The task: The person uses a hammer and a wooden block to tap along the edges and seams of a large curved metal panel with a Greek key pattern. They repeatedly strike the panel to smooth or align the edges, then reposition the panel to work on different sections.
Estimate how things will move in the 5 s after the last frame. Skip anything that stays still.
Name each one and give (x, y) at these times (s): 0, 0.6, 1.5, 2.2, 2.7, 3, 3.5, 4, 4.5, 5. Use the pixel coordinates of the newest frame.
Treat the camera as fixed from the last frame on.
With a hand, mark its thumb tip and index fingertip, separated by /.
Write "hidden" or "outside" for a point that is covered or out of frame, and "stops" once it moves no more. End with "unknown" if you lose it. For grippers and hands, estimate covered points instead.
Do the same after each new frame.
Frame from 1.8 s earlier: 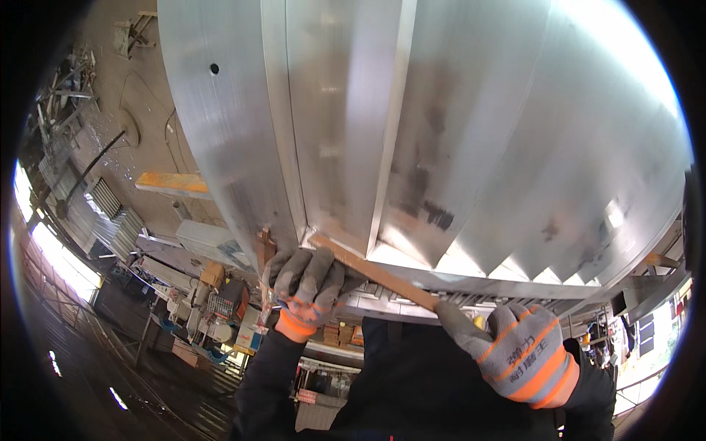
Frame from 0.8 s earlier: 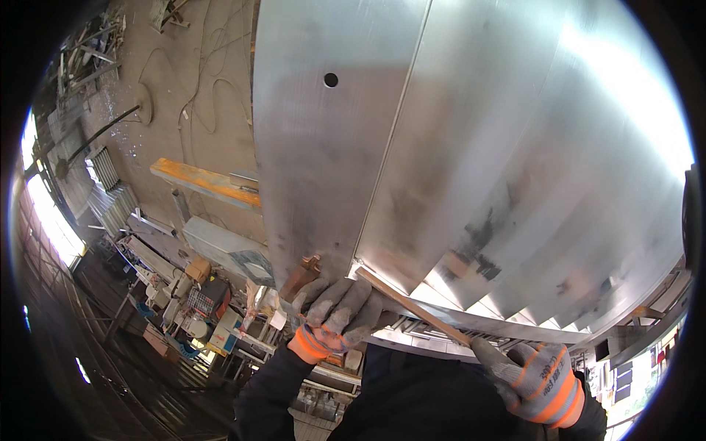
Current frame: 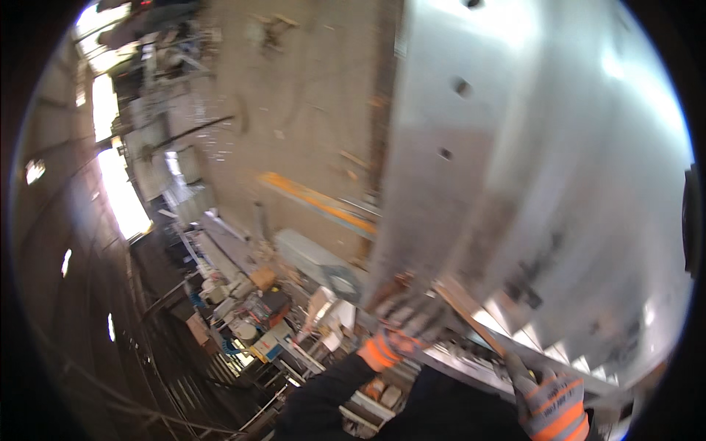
left hand: (438, 328)/(440, 310) (451, 326)/(455, 309) (444, 326)/(447, 310) (432, 328)/(426, 322) (424, 328)/(430, 312) (425, 333)/(427, 311) (424, 333)/(426, 315) (432, 335)/(435, 312) stops
right hand: (527, 384)/(511, 354) (526, 388)/(516, 368) (533, 394)/(524, 379) (532, 402)/(511, 369) (529, 407)/(509, 373) (525, 403)/(503, 370) (522, 406)/(501, 370) stops

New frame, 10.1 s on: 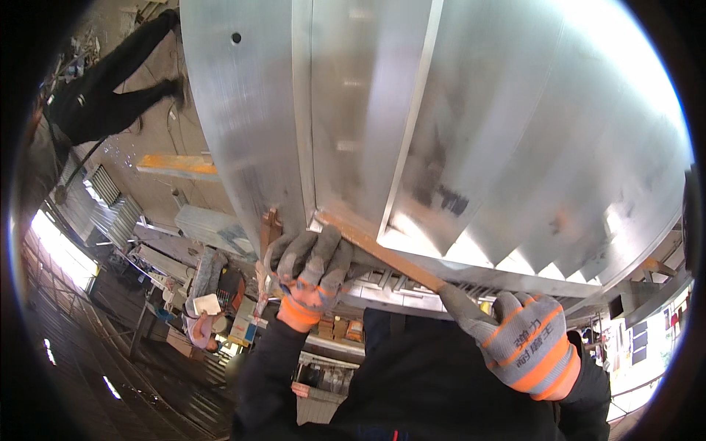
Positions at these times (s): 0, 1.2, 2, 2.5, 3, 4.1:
rusty flat metal file with yellow-collared handle: (397, 261) (395, 260) (420, 274) (563, 132) (622, 194) (462, 128)
left hand: (349, 264)/(343, 241) (354, 272)/(346, 245) (346, 305)/(335, 284) (316, 265)/(292, 254) (297, 246)/(248, 210) (295, 196)/(258, 171)
right hand: (491, 334)/(451, 295) (489, 336)/(447, 299) (509, 327)/(479, 297) (524, 267)/(529, 203) (525, 265)/(546, 189) (469, 203)/(483, 144)

